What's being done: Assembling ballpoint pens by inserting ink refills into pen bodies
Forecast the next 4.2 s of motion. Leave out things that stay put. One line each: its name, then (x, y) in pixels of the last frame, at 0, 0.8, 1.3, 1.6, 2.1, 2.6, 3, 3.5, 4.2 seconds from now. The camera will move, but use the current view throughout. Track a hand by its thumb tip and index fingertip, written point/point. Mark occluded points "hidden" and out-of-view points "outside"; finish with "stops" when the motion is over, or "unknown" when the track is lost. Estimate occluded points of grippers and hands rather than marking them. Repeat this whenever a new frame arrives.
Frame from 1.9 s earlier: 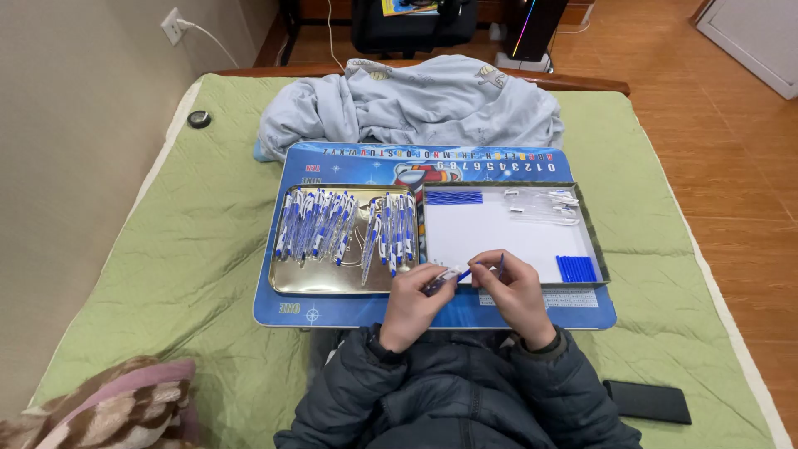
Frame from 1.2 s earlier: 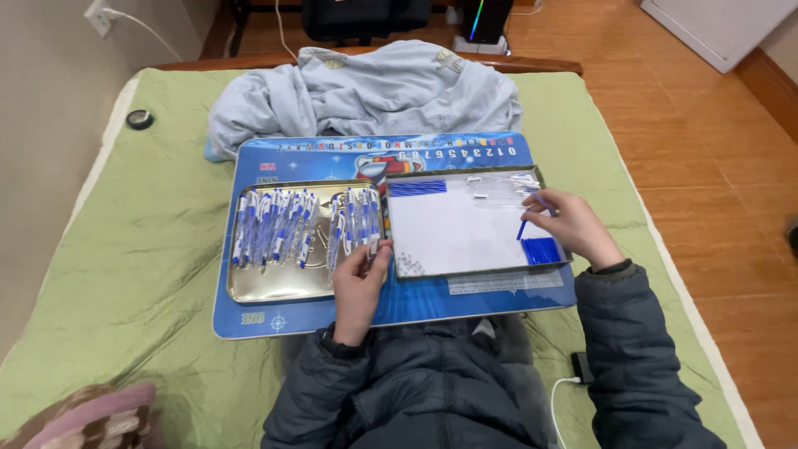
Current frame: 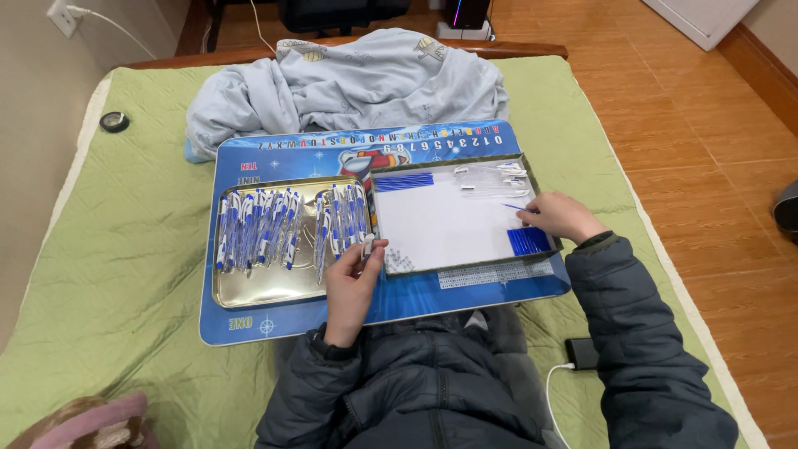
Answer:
thin blue ink refill: (519, 208) (504, 215) (496, 213) (421, 287) (475, 225) (451, 213) (423, 192) (494, 166) (499, 182)
clear pen body with white clip: (367, 248) (373, 245) (382, 249) (396, 260) (428, 243) (413, 239) (396, 206) (480, 173) (489, 195)
left hand: (381, 248)/(385, 242) (377, 249)/(390, 247) (385, 252)/(391, 238) (396, 257)/(395, 250) (400, 258)/(404, 264) (401, 263)/(398, 267) (402, 261)/(406, 254) (398, 263)/(405, 249) (397, 260)/(405, 246)
right hand: (520, 217)/(526, 227) (505, 222)/(509, 226) (490, 223)/(488, 217) (412, 299)/(406, 287) (445, 243)/(444, 230) (422, 234)/(420, 227) (392, 216)/(395, 211) (482, 183)/(483, 171) (499, 199)/(497, 194)

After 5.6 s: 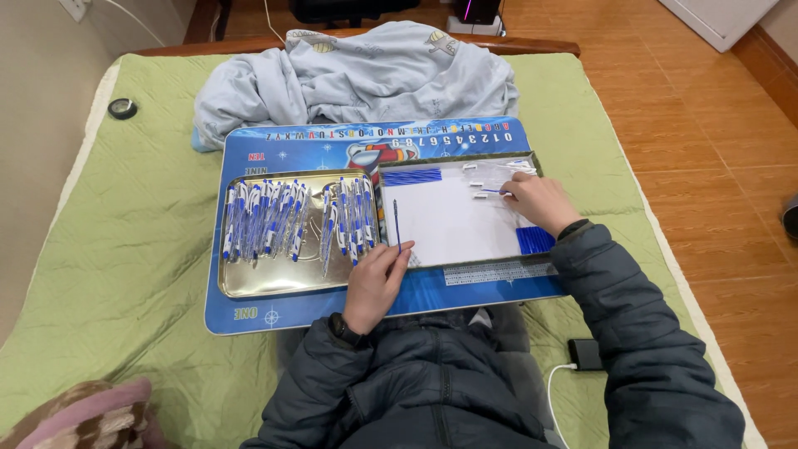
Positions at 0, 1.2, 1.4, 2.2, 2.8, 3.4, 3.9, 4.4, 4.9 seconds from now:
thin blue ink refill: (496, 192) (420, 203) (413, 218) hidden hidden hidden (464, 161) (442, 225) (445, 221)
thin blue ink refill: (397, 226) (387, 220) (387, 229) (408, 181) (399, 177) (402, 178) (409, 183) hidden hidden
clear pen body with white clip: hidden hidden hidden hidden hidden hidden hidden (414, 250) (389, 235)
left hand: (406, 255)/(413, 244) (387, 251)/(392, 244) (397, 249)/(403, 243) (337, 238)/(337, 230) (327, 242)/(323, 238) (329, 247)/(322, 242) (325, 250)/(316, 249) (409, 262)/(413, 246) (381, 239)/(393, 236)
right hand: (507, 199)/(508, 194) (402, 212)/(397, 212) (393, 227)/(386, 225) (431, 177)/(435, 173) (415, 170)/(415, 168) (424, 176)/(423, 171) (444, 169)/(442, 160) (421, 230)/(415, 231) (431, 218)/(410, 217)

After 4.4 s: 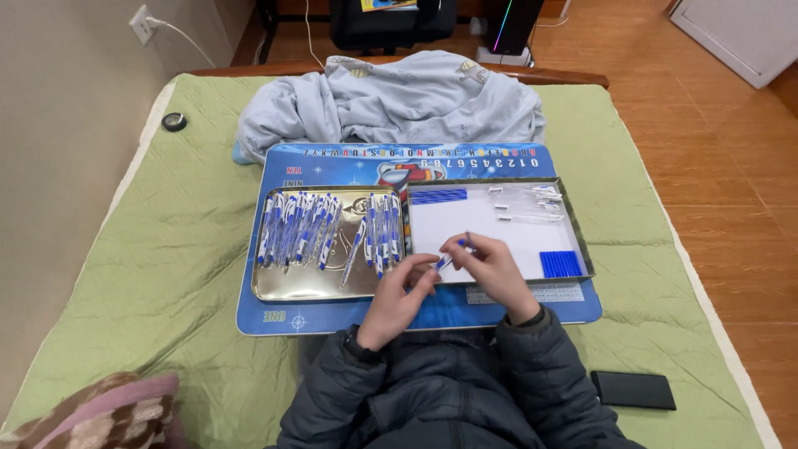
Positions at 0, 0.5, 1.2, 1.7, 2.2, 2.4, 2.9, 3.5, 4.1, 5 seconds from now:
thin blue ink refill: (468, 242) (471, 237) (463, 258) (448, 281) (460, 262) (459, 258) (455, 254) (494, 263) (492, 265) (595, 214)
clear pen body with white clip: (439, 264) (415, 249) (407, 243) (406, 249) (419, 265) (419, 265) (424, 263) (436, 270) (422, 268) (402, 267)
blue pen plunger: hidden hidden hidden hidden hidden hidden hidden (448, 259) (445, 270) (555, 224)
left hand: (434, 276)/(438, 260) (407, 252)/(419, 250) (403, 249)/(407, 241) (402, 249)/(403, 237) (420, 262)/(414, 249) (419, 262)/(415, 251) (435, 269)/(418, 259) (443, 277)/(435, 265) (443, 275)/(443, 268) (427, 271)/(425, 258)
right hand: (447, 245)/(441, 246) (458, 233)/(438, 232) (441, 252)/(431, 242) (422, 264)/(413, 255) (432, 261)/(422, 253) (436, 259)/(425, 251) (446, 260)/(424, 250) (454, 253)/(447, 247) (448, 259)/(443, 253) (551, 217)/(548, 207)

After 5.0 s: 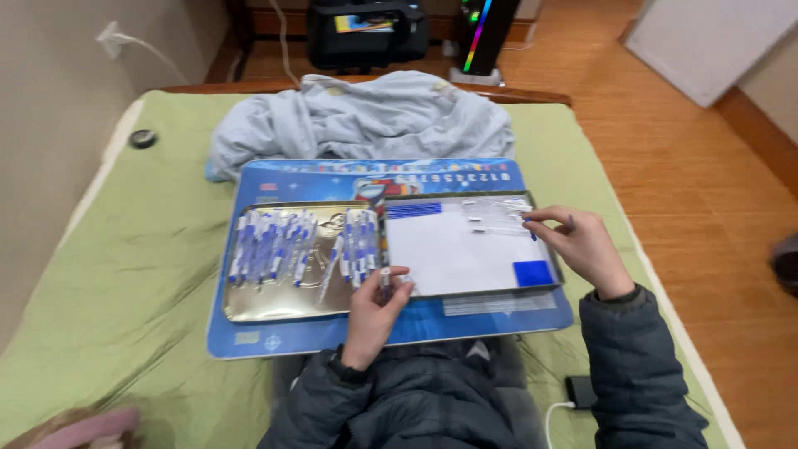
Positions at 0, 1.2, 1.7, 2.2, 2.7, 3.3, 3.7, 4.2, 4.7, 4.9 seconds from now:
thin blue ink refill: (569, 222) (444, 321) (536, 260) (483, 253) (476, 256) (579, 198) (523, 205) (522, 209) (520, 216) (440, 240)
clear pen body with white clip: (387, 282) (403, 302) (450, 264) (436, 249) (429, 254) (515, 193) (498, 199) (497, 200) stops
thin blue ink refill: hidden hidden hidden hidden hidden (443, 268) (437, 263) (435, 259) (420, 262) (391, 248)
left hand: (411, 286)/(408, 272) (382, 278)/(409, 295) (407, 276)/(427, 281) (427, 289)/(436, 291) (429, 291)/(435, 288) (435, 294)/(437, 288) (432, 295)/(436, 289) (431, 293)/(437, 290) (410, 293)/(414, 286) (393, 281)/(397, 275)
right hand: (528, 227)/(524, 217) (433, 332)/(423, 321) (492, 253)/(487, 243) (433, 256)/(428, 244) (427, 262)/(421, 256) (509, 203)/(503, 193) (510, 211)/(511, 207) (509, 208)/(509, 199) (460, 228)/(459, 223) (431, 272)/(434, 271)

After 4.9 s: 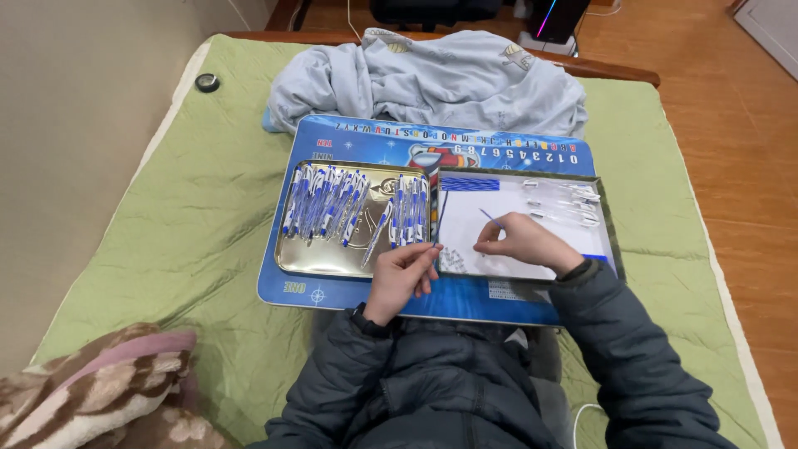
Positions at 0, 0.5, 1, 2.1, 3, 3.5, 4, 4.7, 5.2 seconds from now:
thin blue ink refill: (490, 217) (484, 232) hidden (469, 246) (530, 222) (513, 241) (497, 256) (485, 268) (491, 255)
thin blue ink refill: (441, 217) (450, 228) (453, 188) (470, 190) hidden hidden hidden hidden hidden
clear pen body with white clip: (378, 232) (378, 232) (378, 232) (383, 224) (462, 240) (442, 235) (438, 234) (440, 245) (443, 258)
left hand: (435, 252)/(440, 246) (448, 257)/(452, 250) (436, 251)/(442, 237) (384, 230)/(387, 226) (452, 257)/(459, 235) (438, 244)/(441, 230) (433, 240)/(441, 230) (441, 249)/(437, 232) (445, 252)/(440, 240)
right hand: (476, 249)/(477, 248) (449, 238)/(442, 234) (471, 194)/(478, 190) (471, 269)/(474, 274) (482, 230)/(478, 217) (509, 224)/(473, 223) (474, 246)/(457, 249) (458, 256)/(449, 246) (475, 249)/(457, 246)

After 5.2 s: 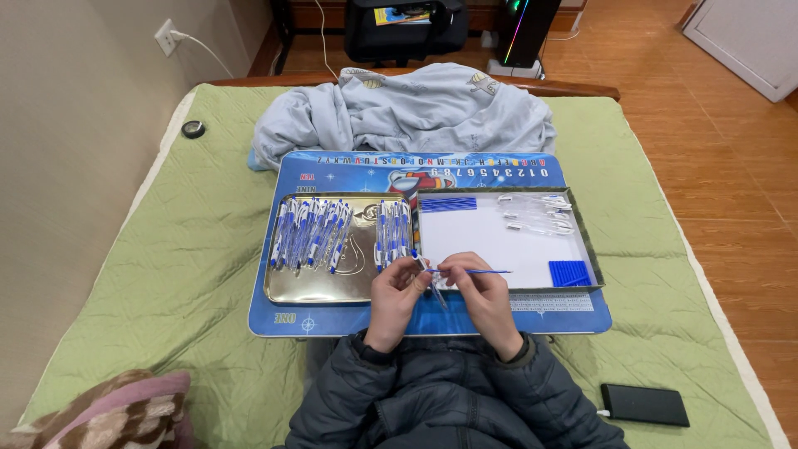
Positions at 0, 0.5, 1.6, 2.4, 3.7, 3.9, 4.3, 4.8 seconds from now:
thin blue ink refill: (471, 271) (487, 269) (595, 229) (564, 257) (481, 340) (490, 365) (489, 359) (484, 341)
clear pen body with white clip: (429, 278) (439, 279) (478, 301) (516, 282) (497, 253) (493, 246) stops
blue pen plunger: hidden (452, 269) (566, 255) (559, 269) (572, 277) stops
left hand: (430, 273)/(425, 262) (451, 284)/(437, 278) (478, 311)/(482, 297) (540, 313)/(557, 320) (523, 285)/(519, 277) (525, 288)/(525, 278) (524, 285)/(527, 275) (516, 283)/(510, 277)
right hand: (456, 267)/(439, 265) (444, 276)/(441, 268) (565, 241)/(566, 234) (550, 264)/(558, 272) (478, 310)/(453, 294) (480, 329)/(457, 319) (480, 325)/(460, 314) (480, 299)/(462, 292)

